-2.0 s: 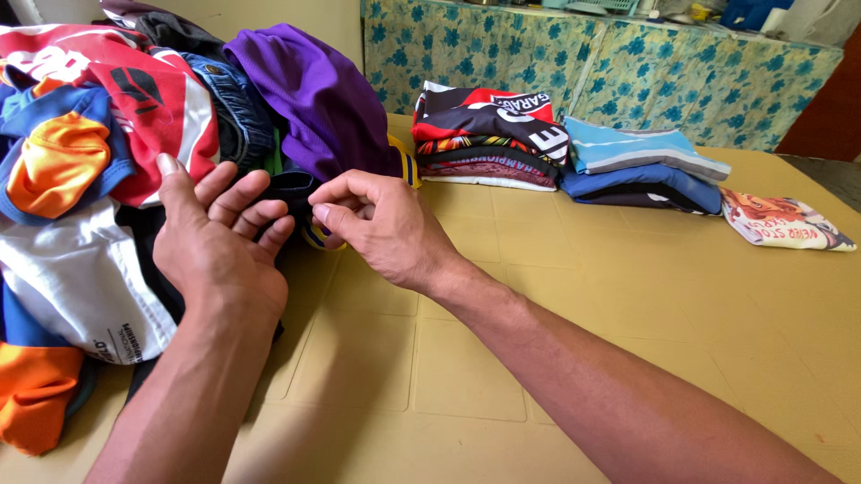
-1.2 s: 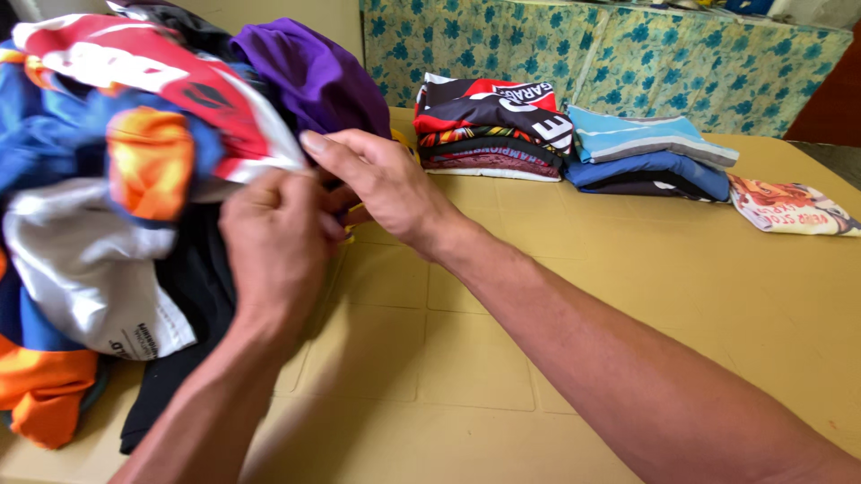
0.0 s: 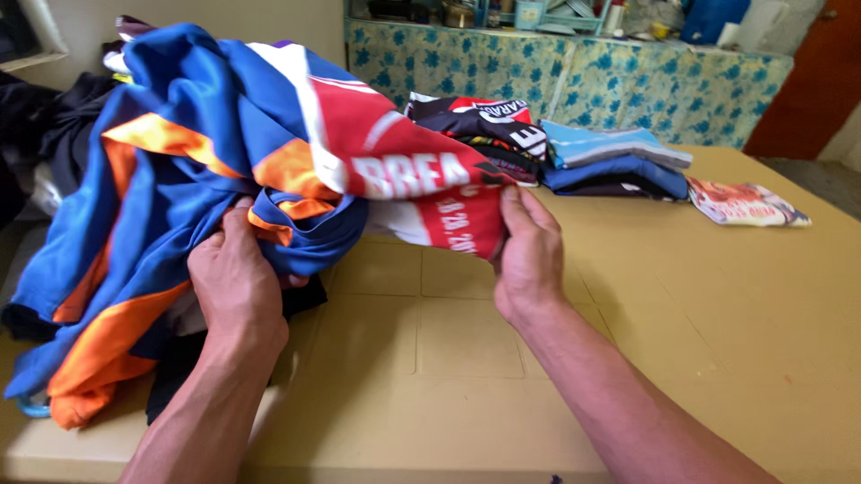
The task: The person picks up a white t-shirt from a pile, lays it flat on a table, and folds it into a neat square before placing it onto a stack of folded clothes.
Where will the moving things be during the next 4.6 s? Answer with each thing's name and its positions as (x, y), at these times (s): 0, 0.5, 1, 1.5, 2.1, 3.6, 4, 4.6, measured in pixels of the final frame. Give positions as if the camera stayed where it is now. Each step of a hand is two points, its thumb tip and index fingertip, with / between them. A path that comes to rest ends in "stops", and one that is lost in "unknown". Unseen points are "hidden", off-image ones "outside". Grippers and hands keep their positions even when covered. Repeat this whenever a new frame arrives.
white printed t-shirt with red front: (397, 168) (456, 254) (430, 265) (457, 292) (356, 298) (412, 316) (466, 314) (470, 301)
blue and orange jersey: (175, 202) (224, 265) (215, 246) (227, 257) (217, 259) (232, 238) (235, 250) (235, 250)
left hand: (238, 198)/(276, 219) (378, 255)/(354, 207) (309, 229)/(309, 220) (312, 270)/(330, 229) (276, 304)/(265, 248) (274, 272)/(266, 237) (408, 288)/(380, 259) (372, 238)/(389, 242)
right hand: (513, 182)/(490, 171) (550, 205)/(542, 211) (498, 256)/(492, 238) (560, 234)/(569, 215) (386, 289)/(338, 265) (448, 260)/(448, 241) (578, 245)/(580, 239) (645, 247)/(628, 238)

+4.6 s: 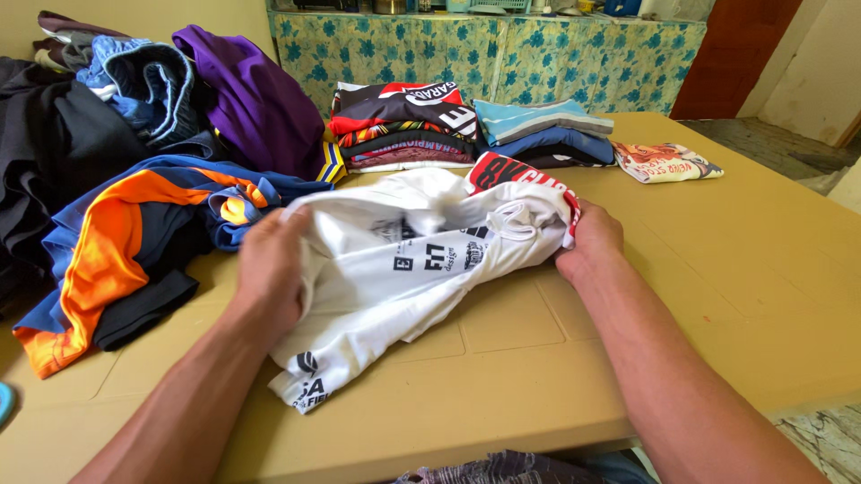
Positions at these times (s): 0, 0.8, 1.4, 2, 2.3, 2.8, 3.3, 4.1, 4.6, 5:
white printed t-shirt with red front: (410, 262) (396, 269) (426, 263) (442, 288) (444, 295) (445, 287) (454, 303) (437, 288) (449, 298) (452, 310)
left hand: (305, 209)/(324, 213) (370, 268)/(364, 230) (361, 268)/(353, 233) (340, 287)/(304, 280) (309, 215)/(289, 217) (360, 247)/(354, 223) (329, 214)/(315, 208) (361, 218)/(335, 162) (385, 280)/(371, 239) (380, 284)/(356, 237)
right hand: (575, 198)/(560, 192) (470, 236)/(475, 219) (641, 188)/(655, 172) (597, 259)/(621, 252) (598, 267)/(604, 238) (605, 233)/(610, 233) (640, 206)/(644, 209) (585, 217)/(601, 172) (594, 256)/(594, 236) (629, 247)/(643, 212)

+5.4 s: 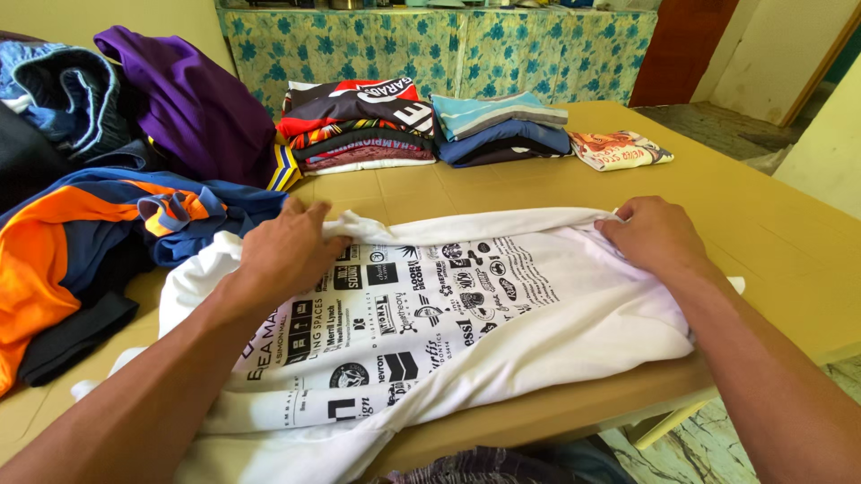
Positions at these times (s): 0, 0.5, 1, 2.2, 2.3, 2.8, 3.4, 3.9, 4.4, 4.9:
white printed t-shirt with red front: (424, 316) (415, 294) (413, 306) (396, 265) (395, 257) (403, 259) (394, 268) (422, 270) (427, 292) (430, 295)
left hand: (346, 242)/(325, 209) (302, 205)/(295, 200) (321, 234)/(304, 206) (350, 239)/(328, 208) (344, 233)/(320, 202) (417, 268)/(404, 248) (469, 365)/(461, 353) (433, 322)/(428, 267) (442, 318)/(430, 265) (450, 293)/(437, 248)
right hand: (601, 227)/(625, 215) (624, 145)/(624, 144) (551, 228)/(566, 207) (530, 217)/(542, 196) (527, 201)/(537, 191) (584, 235)/(577, 223) (684, 271)/(678, 272) (631, 261)/(649, 238) (644, 260)/(684, 238) (669, 238)/(694, 227)

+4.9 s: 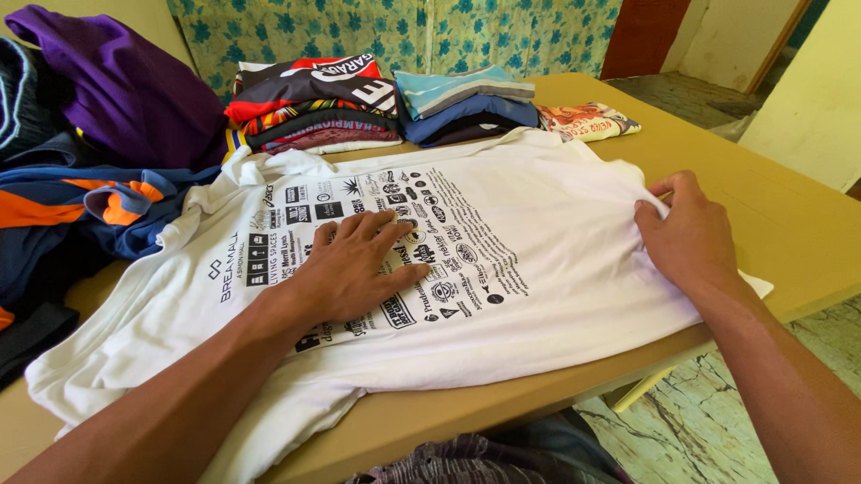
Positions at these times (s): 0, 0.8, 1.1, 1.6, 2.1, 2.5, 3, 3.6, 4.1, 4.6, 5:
white printed t-shirt with red front: (404, 276) (402, 276) (401, 282) (383, 261) (386, 267) (396, 265) (399, 269) (388, 275) (390, 272) (397, 266) (401, 257)
left hand: (422, 272)/(409, 227) (419, 272)/(407, 225) (357, 260)/(332, 219) (324, 230)/(304, 196) (360, 258)/(341, 222) (386, 314)/(375, 252) (374, 295)/(360, 248) (229, 309)/(202, 264) (371, 326)/(361, 265) (375, 309)/(349, 270) (399, 281)/(379, 237)
right hand: (638, 206)/(661, 194) (591, 226)/(603, 198) (571, 228)/(577, 198) (534, 198)/(538, 173) (557, 205)/(566, 188) (592, 243)/(600, 212) (481, 251)/(488, 215) (484, 258)/(487, 221) (450, 278)/(448, 234) (519, 245)/(522, 210) (565, 226)/(570, 196)

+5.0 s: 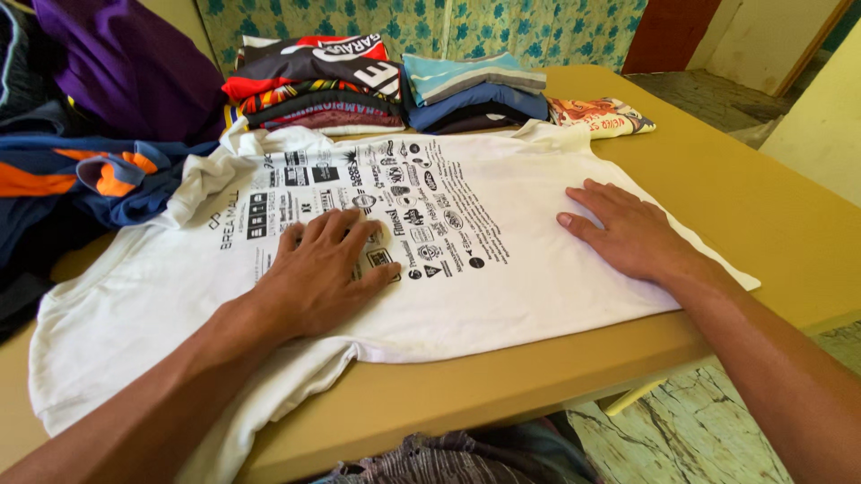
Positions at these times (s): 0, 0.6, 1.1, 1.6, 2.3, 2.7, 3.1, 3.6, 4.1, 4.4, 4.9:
white printed t-shirt with red front: (397, 249) (396, 255) (398, 253) (396, 254) (392, 253) (391, 255) (388, 250) (382, 235) (380, 235) (380, 236) (376, 228)
left hand: (392, 273)/(375, 228) (389, 275)/(375, 225) (390, 275)/(373, 228) (388, 280)/(372, 236) (385, 282)/(370, 239) (394, 309)/(385, 254) (389, 330)/(386, 310) (368, 280)/(366, 277) (348, 284)/(347, 260) (335, 281)/(343, 277) (340, 252)/(335, 262)
right hand: (565, 223)/(572, 193) (564, 223)/(575, 196) (567, 224)/(577, 202) (569, 225)/(581, 204) (588, 220)/(596, 199) (587, 259)/(585, 226) (572, 276)/(571, 239) (600, 292)/(586, 279) (662, 254)/(649, 246) (682, 248)/(667, 244) (663, 216)/(652, 211)

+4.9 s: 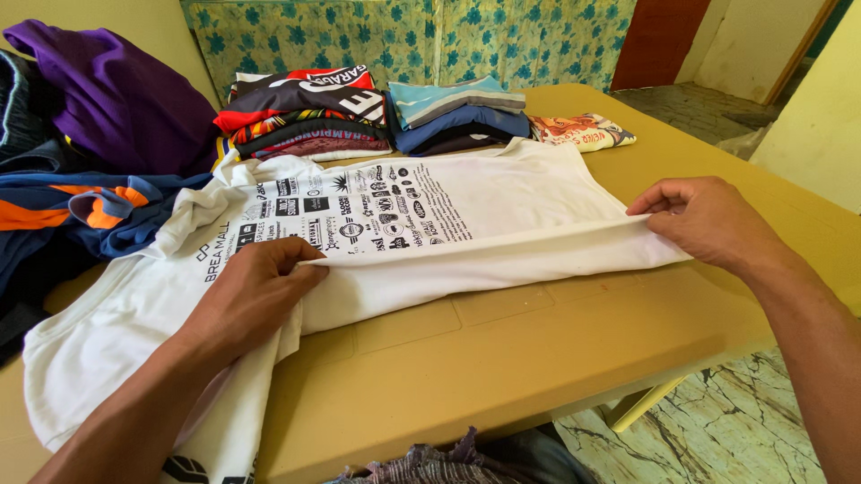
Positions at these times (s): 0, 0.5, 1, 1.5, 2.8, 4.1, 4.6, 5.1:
white printed t-shirt with red front: (363, 242) (365, 245) (369, 243) (375, 238) (375, 248) (371, 251) (370, 255) (386, 267)
left hand: (327, 267)/(322, 277) (333, 254)/(320, 268) (324, 246)/(321, 263) (332, 251)/(320, 265) (331, 255)/(315, 262) (333, 265)/(312, 263) (332, 271)/(315, 275) (334, 262)/(329, 268)
right hand: (648, 221)/(638, 217) (640, 212)/(638, 226) (618, 188)/(624, 196) (608, 186)/(623, 190) (548, 225)/(558, 205) (471, 258)/(486, 213) (535, 244)/(551, 208) (548, 249)/(567, 212)

